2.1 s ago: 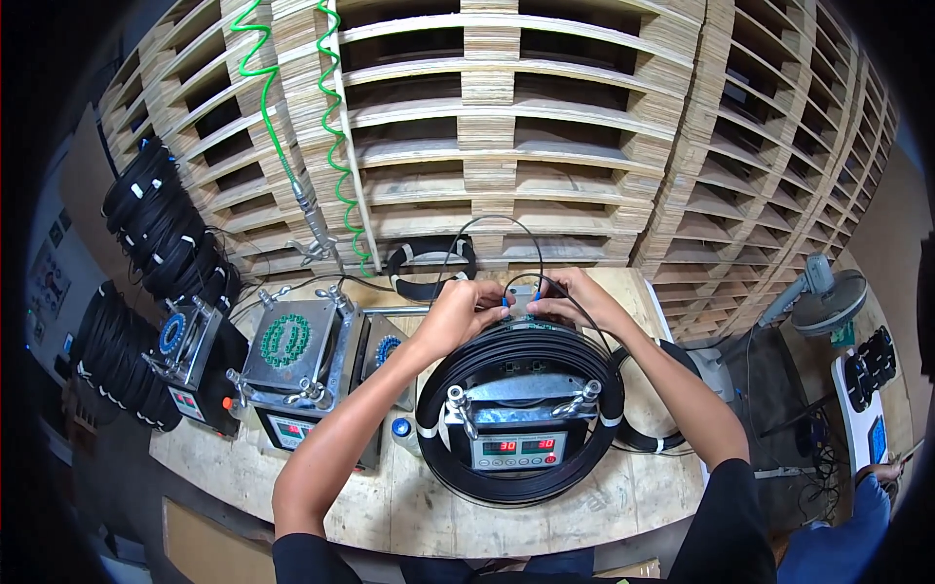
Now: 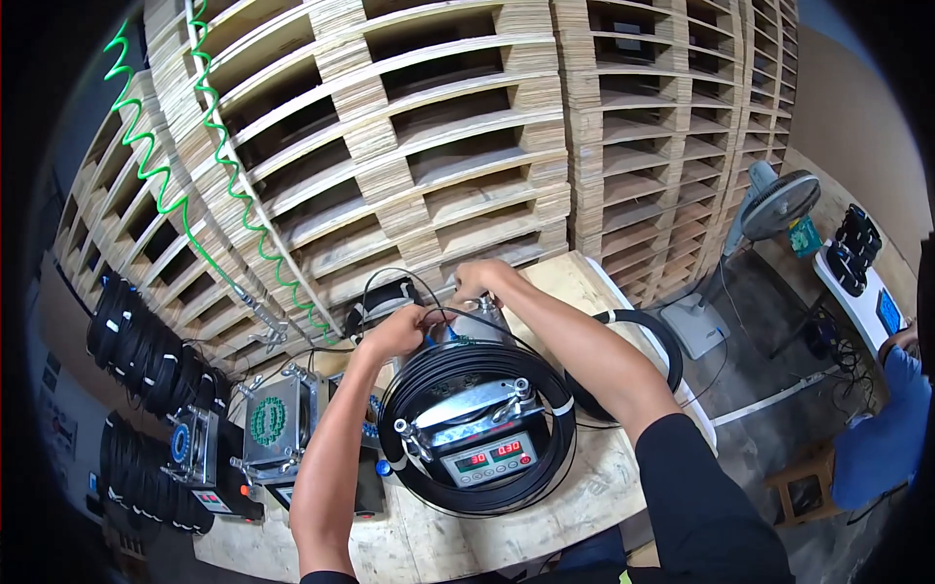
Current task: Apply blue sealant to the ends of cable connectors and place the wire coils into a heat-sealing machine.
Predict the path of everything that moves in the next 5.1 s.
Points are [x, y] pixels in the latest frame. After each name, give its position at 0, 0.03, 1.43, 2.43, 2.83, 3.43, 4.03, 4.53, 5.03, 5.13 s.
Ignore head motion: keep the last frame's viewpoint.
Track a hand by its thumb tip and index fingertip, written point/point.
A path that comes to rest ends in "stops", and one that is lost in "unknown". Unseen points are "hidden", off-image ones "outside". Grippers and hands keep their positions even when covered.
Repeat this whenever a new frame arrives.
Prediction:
metal clamp lever: hidden hidden hidden [405, 330] [401, 323] [404, 324] [408, 324] [388, 337] stops
metal clamp lever: [484, 299] [483, 300] [480, 300] [502, 293] [498, 289] [496, 293] [504, 289] [510, 284] [502, 285] [498, 289]
left hand: [417, 339]/[453, 321] [415, 339]/[452, 322] [415, 343]/[447, 322] [407, 295]/[435, 303] [379, 305]/[380, 301] [387, 310]/[403, 316] [383, 312]/[400, 316] [368, 343]/[353, 327] [414, 440]/[413, 436] [411, 442]/[408, 437]
right hand: [459, 305]/[469, 294] [459, 298]/[469, 290] [493, 285]/[488, 276] [491, 319]/[490, 263] [491, 311]/[490, 262] [492, 314]/[493, 268] [495, 311]/[496, 267] [498, 306]/[499, 261] [491, 305]/[495, 262] [490, 308]/[495, 265]

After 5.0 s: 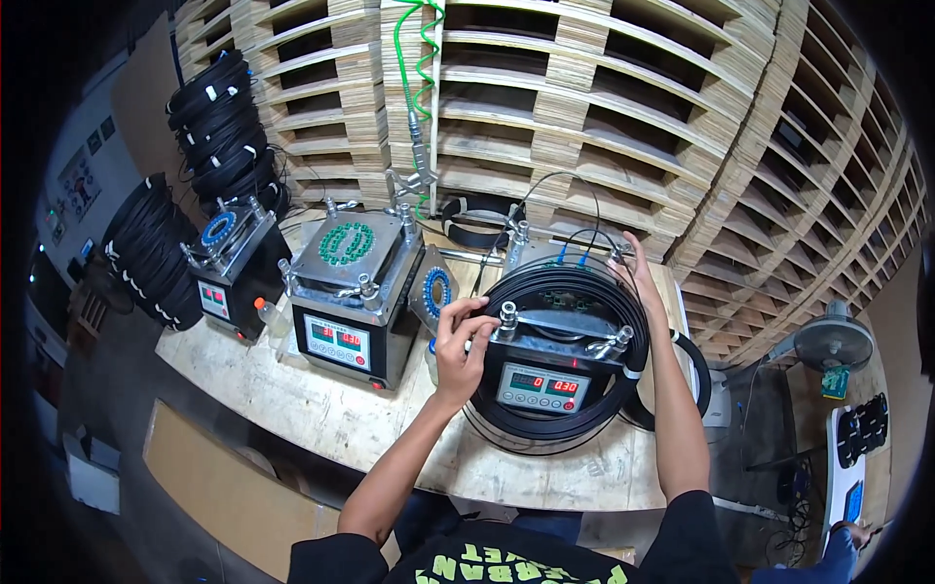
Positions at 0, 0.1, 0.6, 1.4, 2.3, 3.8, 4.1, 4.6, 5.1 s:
left hand: [498, 332]/[499, 328] [495, 333]/[495, 327] [492, 339]/[483, 321] [481, 325]/[478, 324] [478, 327]/[476, 322] [486, 323]/[482, 318] [472, 358]/[464, 336] [457, 403]/[455, 384] [450, 384]/[450, 369]
right hand: [605, 262]/[622, 232] [603, 264]/[621, 234] [603, 265]/[622, 235] [592, 365]/[602, 337] [627, 357]/[638, 344] [558, 400]/[568, 389] [605, 411]/[614, 400] [592, 423]/[593, 416] [591, 423]/[595, 408]

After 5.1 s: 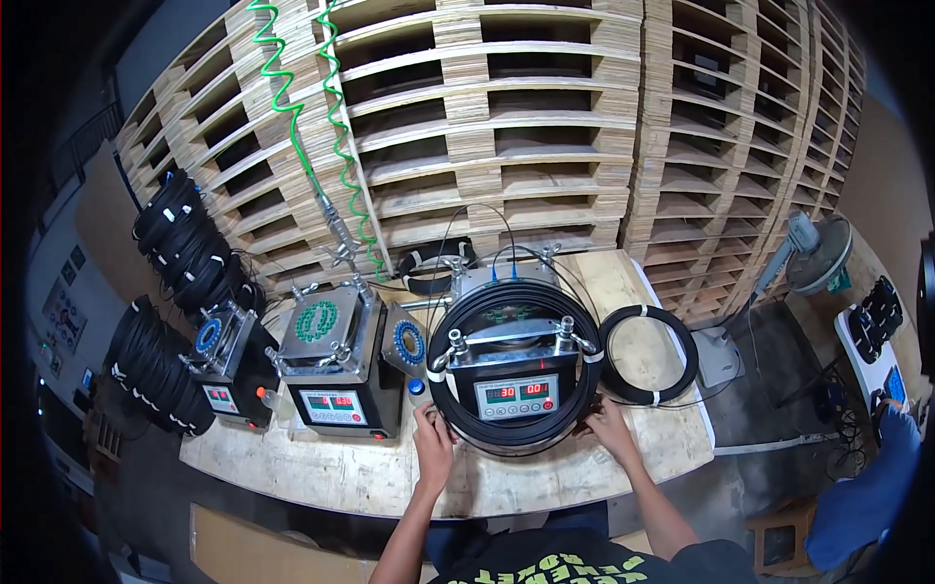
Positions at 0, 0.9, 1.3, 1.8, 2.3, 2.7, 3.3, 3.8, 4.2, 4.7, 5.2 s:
left hand: [439, 416]/[436, 403] [444, 419]/[434, 401] [462, 442]/[454, 429] [453, 433]/[452, 436] [452, 428]/[452, 426] [453, 424]/[450, 414] [423, 351]/[426, 348] [445, 362]/[439, 358] [413, 260]/[413, 264] [445, 254]/[451, 264] [448, 254]/[449, 261]
right hand: [585, 415]/[585, 401] [584, 418]/[590, 378] [598, 401]/[596, 383] [605, 377]/[605, 359] [604, 327]/[601, 321] [602, 281]/[600, 274] [617, 301]/[617, 297] [582, 348]/[588, 344] [592, 245]/[589, 244] [572, 240]/[564, 246] [564, 251]/[556, 242]

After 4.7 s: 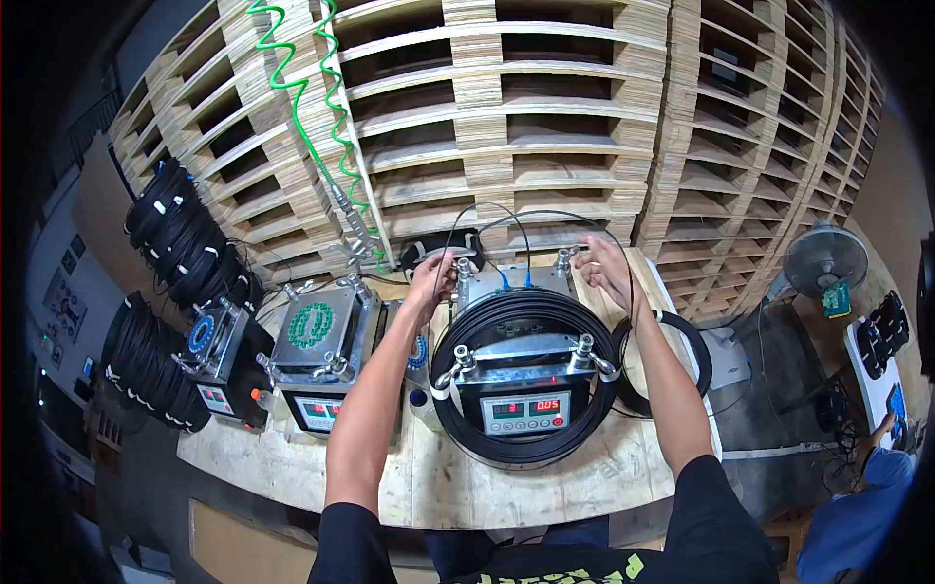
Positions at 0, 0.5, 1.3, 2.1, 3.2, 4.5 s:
left hand: [449, 250]/[454, 261] [451, 250]/[453, 257] [477, 273]/[473, 267] [476, 275]/[453, 248] stops
right hand: [587, 240]/[578, 245] [579, 251]/[570, 241] [559, 266]/[558, 261] [562, 257]/[571, 240] [556, 249]/[572, 237] [556, 257]/[572, 235]

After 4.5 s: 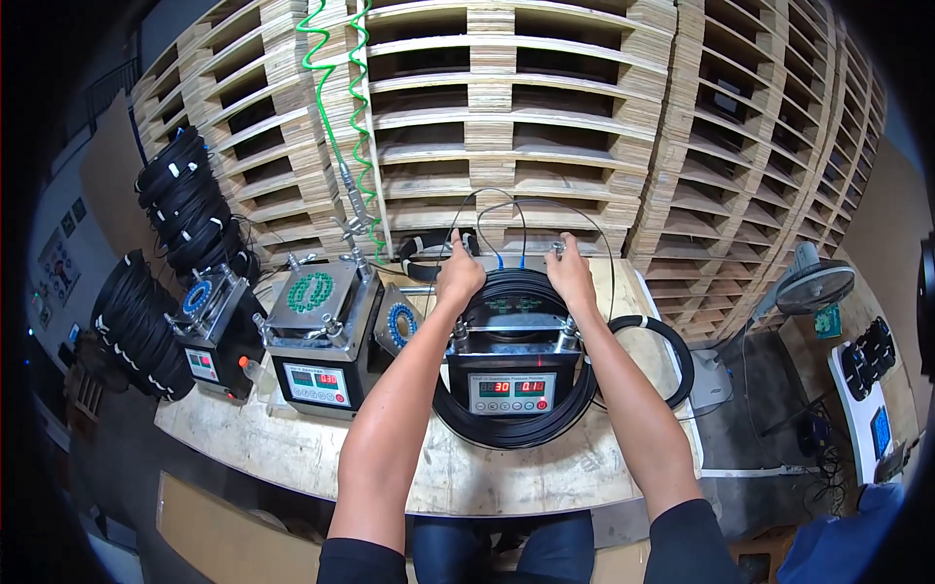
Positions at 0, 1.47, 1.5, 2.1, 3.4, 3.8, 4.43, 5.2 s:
left hand: [470, 265]/[449, 231] [463, 265]/[449, 231] [465, 265]/[452, 230] [472, 262]/[449, 230] [475, 244]/[445, 239] [478, 247]/[445, 238] [473, 264]/[452, 242] [479, 264]/[456, 236]

